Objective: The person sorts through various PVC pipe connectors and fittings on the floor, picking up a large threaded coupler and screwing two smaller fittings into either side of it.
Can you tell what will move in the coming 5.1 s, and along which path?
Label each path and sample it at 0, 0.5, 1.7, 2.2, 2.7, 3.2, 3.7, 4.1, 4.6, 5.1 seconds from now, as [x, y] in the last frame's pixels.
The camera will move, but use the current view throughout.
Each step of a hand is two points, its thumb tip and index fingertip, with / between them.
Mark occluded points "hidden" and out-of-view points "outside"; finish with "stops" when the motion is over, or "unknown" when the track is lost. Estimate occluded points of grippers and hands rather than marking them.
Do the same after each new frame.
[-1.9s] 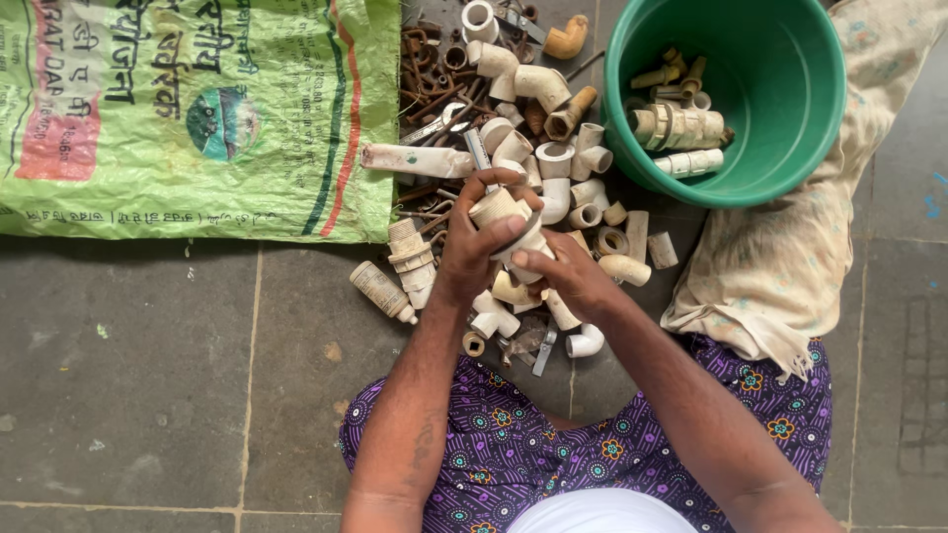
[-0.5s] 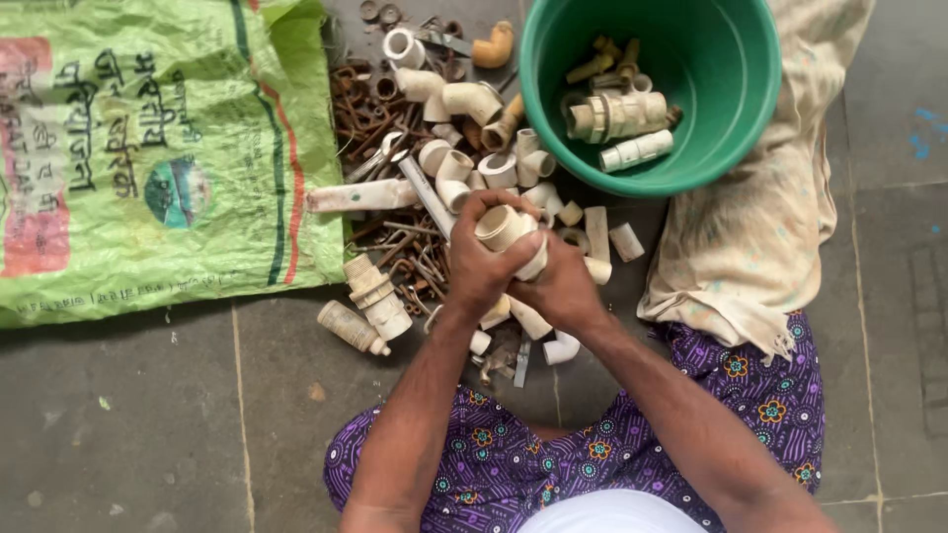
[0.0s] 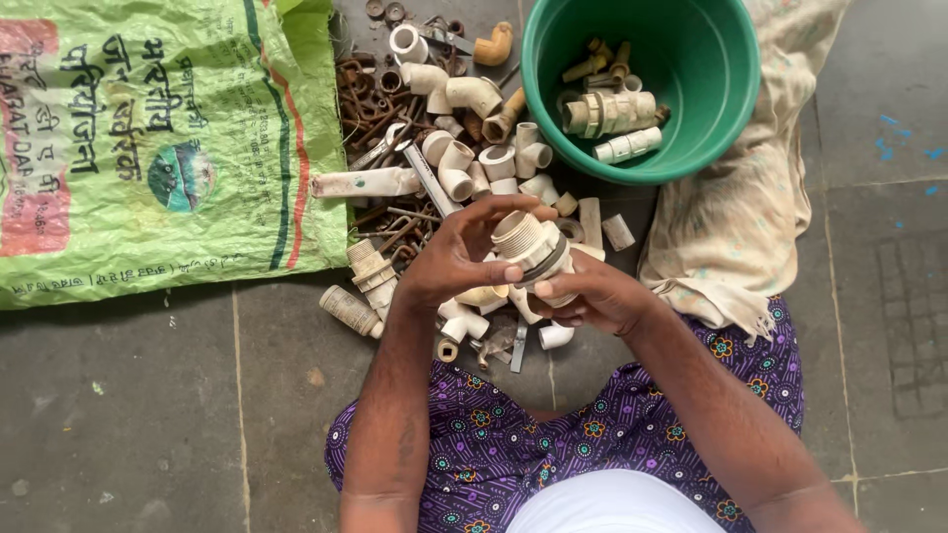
cream threaded PVC coupler with black washer: [536, 255] [528, 264] [532, 268] [535, 281] [536, 279] [535, 252] [544, 279] [535, 273] [544, 280] [532, 267]
left hand: [519, 286]/[538, 205] [538, 245]/[525, 196] [530, 239]/[523, 229] [547, 271]/[550, 254] [540, 257]/[547, 253] [530, 237]/[526, 214] [551, 319]/[545, 247] [549, 293]/[532, 240] [562, 278]/[551, 251] [535, 244]/[527, 230]
right hand: [548, 289]/[521, 273] [515, 297]/[532, 245] [520, 309]/[541, 259] [540, 318]/[537, 319] [530, 319]/[528, 316] [525, 292]/[547, 242] [555, 333]/[521, 293] [533, 324]/[531, 272] [556, 329]/[526, 294] [525, 308]/[540, 262]

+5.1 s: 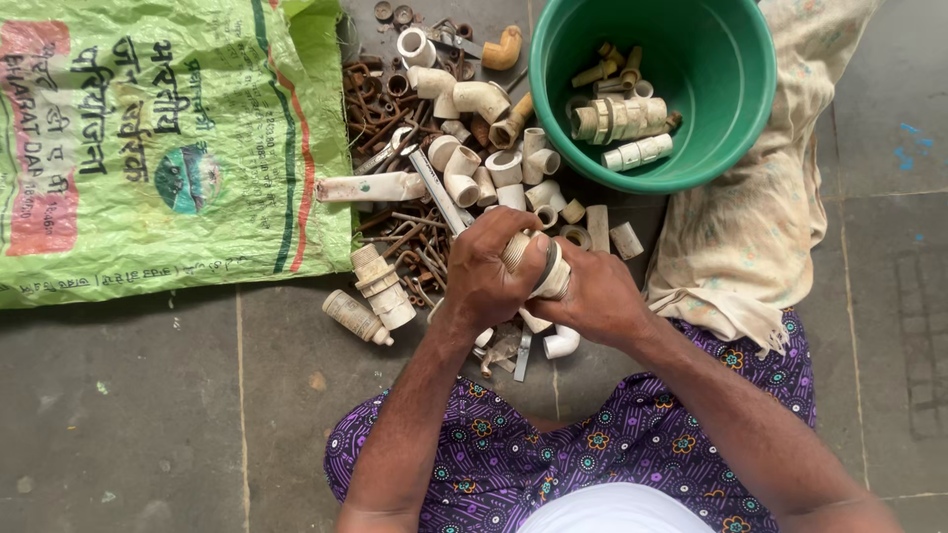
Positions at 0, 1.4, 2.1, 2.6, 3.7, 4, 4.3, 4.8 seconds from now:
cream threaded PVC coupler with black washer: [539, 265] [602, 119] [581, 155] stops
cream threaded PVC coupler with lock nut: [375, 274] hidden [382, 281] [396, 267] [432, 252] [422, 252] stops
white PVC threaded adapter: [394, 308] [394, 308] [396, 307] [437, 289] [486, 279] stops
left hand: [542, 242]/[534, 227] [372, 203]/[357, 196] [388, 256]/[353, 243] [393, 234]/[374, 251] [428, 223]/[429, 219] [417, 223]/[421, 217] stops
right hand: [531, 306]/[548, 259] [585, 170]/[637, 121] [498, 290]/[504, 276] [506, 287]/[508, 274] [500, 292]/[497, 257] [477, 307]/[496, 258] [501, 273]/[482, 264] [501, 281]/[485, 265]

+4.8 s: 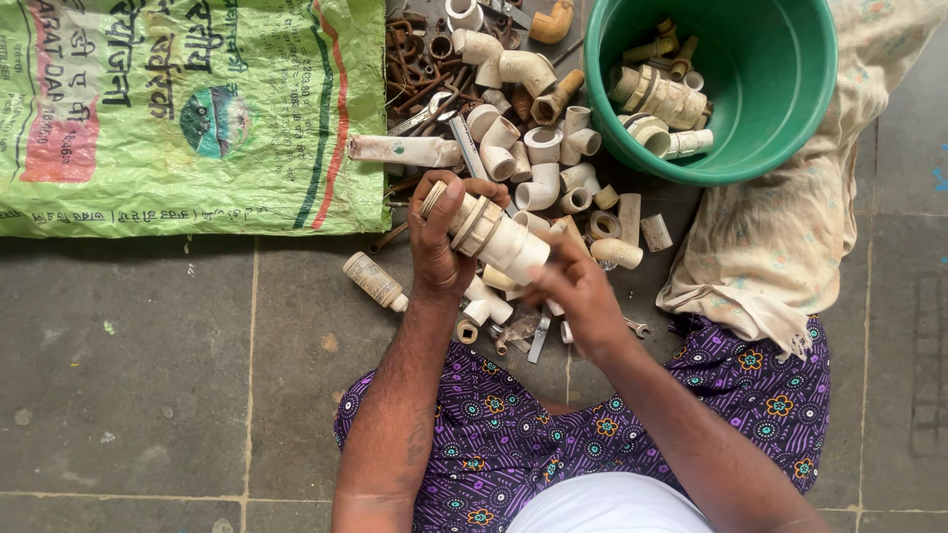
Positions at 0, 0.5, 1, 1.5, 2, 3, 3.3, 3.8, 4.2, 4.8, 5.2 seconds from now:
cream threaded PVC coupler with lock nut: [465, 218] [471, 221] [474, 223] [486, 208] [489, 213] [494, 208] [501, 214] [561, 219] [507, 197] [496, 192] [488, 202]
white PVC threaded adapter: [517, 252] [524, 255] [526, 264] [540, 246] [540, 253] [547, 245] [547, 258] [599, 259] [559, 231] [544, 230] [532, 243]
left hand: [456, 188]/[462, 184] [454, 189]/[465, 184] [415, 195]/[469, 187] [459, 196]/[483, 179] [455, 195]/[486, 181] [464, 187]/[489, 177] [473, 188]/[500, 181] [549, 200]/[557, 190] [484, 176]/[505, 171] [467, 171]/[489, 158] [461, 180]/[486, 168]
right hand: [539, 260]/[519, 242] [533, 286]/[533, 245] [545, 279]/[535, 246] [543, 291]/[568, 242] [558, 282]/[562, 247] [558, 274]/[569, 230] [574, 265]/[552, 258] [619, 246]/[587, 243] [606, 229]/[570, 218] [574, 235]/[552, 225] [564, 243]/[520, 245]

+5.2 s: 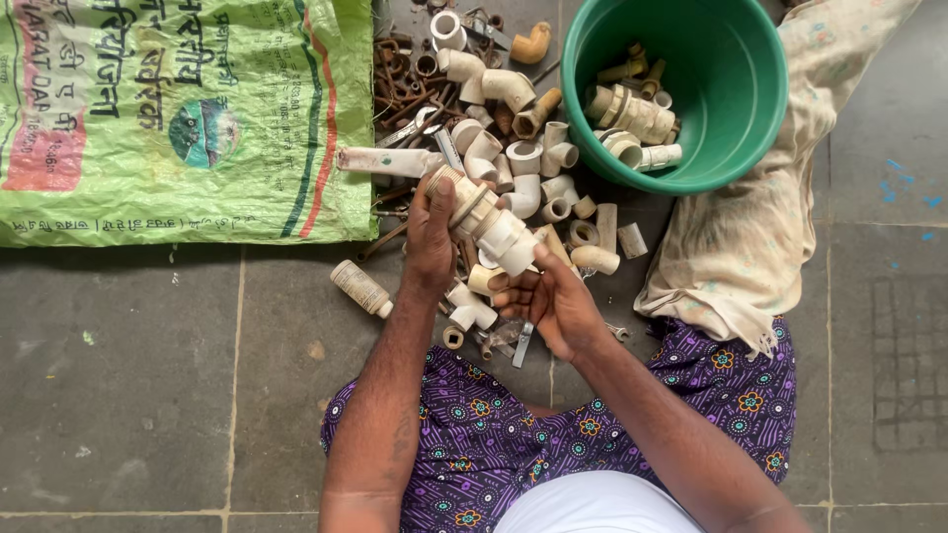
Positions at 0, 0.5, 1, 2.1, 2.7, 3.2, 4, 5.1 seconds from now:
cream threaded PVC coupler with lock nut: [467, 206] [460, 205] [454, 207] [447, 209] [444, 197] [436, 195] [301, 187] [438, 207]
white PVC threaded adapter: [510, 244] [505, 246] [497, 250] [489, 253] [500, 229] [509, 219] [379, 246] [548, 256]
small off-white plastic bottle with nozzle: [361, 287] [361, 287] [361, 287] [361, 287] [361, 287] [361, 287] [282, 350] [247, 402]
left hand: [440, 185]/[464, 173] [434, 184]/[460, 177] [425, 183]/[452, 177] [422, 183]/[445, 178] [414, 180]/[438, 170] [403, 178]/[435, 168] [237, 185]/[275, 158] [392, 176]/[434, 173]
right hand: [540, 243]/[498, 247] [537, 243]/[495, 247] [528, 254]/[491, 255] [507, 263]/[487, 256] [507, 255]/[512, 220] [516, 255]/[526, 210] [405, 286]/[392, 250] [584, 253]/[532, 244]

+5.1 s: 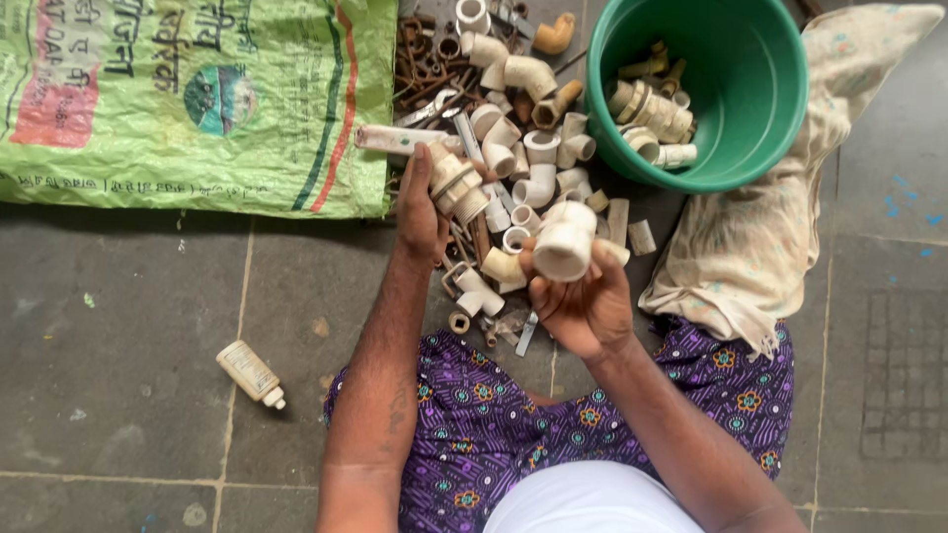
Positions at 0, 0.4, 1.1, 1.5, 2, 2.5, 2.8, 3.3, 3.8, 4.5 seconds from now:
cream threaded PVC coupler with lock nut: [456, 187] [458, 186] [471, 184] [474, 187] [488, 194] [491, 201] [511, 205] [527, 205] [542, 210] [538, 216]
white PVC threaded adapter: [564, 243] [580, 245] [620, 269] [571, 276] [559, 261] [558, 241] hidden hidden hidden hidden
left hand: [414, 151]/[455, 153] [416, 150]/[459, 147] [434, 151]/[477, 151] [435, 154]/[474, 154] [445, 165]/[485, 157] [455, 171]/[488, 161] [477, 186]/[505, 162] [495, 195]/[519, 165] [509, 214]/[524, 174] [501, 225]/[523, 177]
right hand: [602, 241]/[549, 230] [616, 238]/[563, 234] [670, 278]/[571, 242] [587, 297]/[572, 225] [548, 294]/[567, 235] [550, 253]/[564, 216] [543, 235]/[536, 213] [520, 244]/[555, 205] [556, 238]/[576, 192] [550, 241]/[553, 201]

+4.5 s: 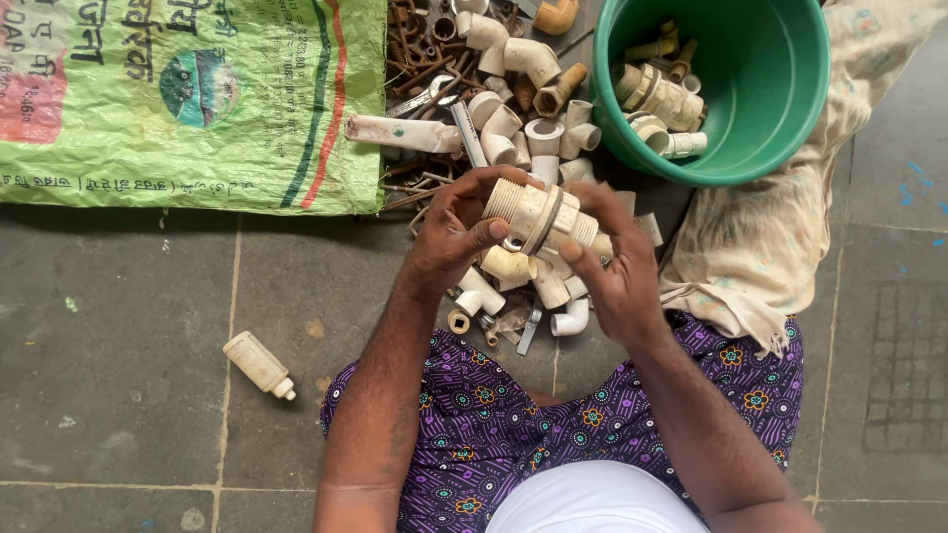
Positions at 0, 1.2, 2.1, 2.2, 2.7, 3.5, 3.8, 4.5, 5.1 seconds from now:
cream threaded PVC coupler with lock nut: [541, 219] [533, 225] [541, 251] [544, 251] [545, 238] [548, 226] [548, 226] [539, 211] [542, 211]
left hand: [503, 231]/[525, 177] [495, 228]/[519, 181] [501, 261]/[525, 203] [502, 265]/[529, 204] [507, 258]/[528, 198] [518, 238]/[534, 185] [517, 238]/[535, 185] [509, 221]/[521, 170] [516, 223]/[525, 173]
right hand: [552, 245]/[556, 202] [537, 276]/[563, 198] [534, 295]/[569, 234] [535, 293]/[574, 237] [545, 280]/[572, 223] [580, 255]/[613, 181] [549, 265]/[583, 207] [570, 227]/[558, 200] [576, 233]/[580, 182]

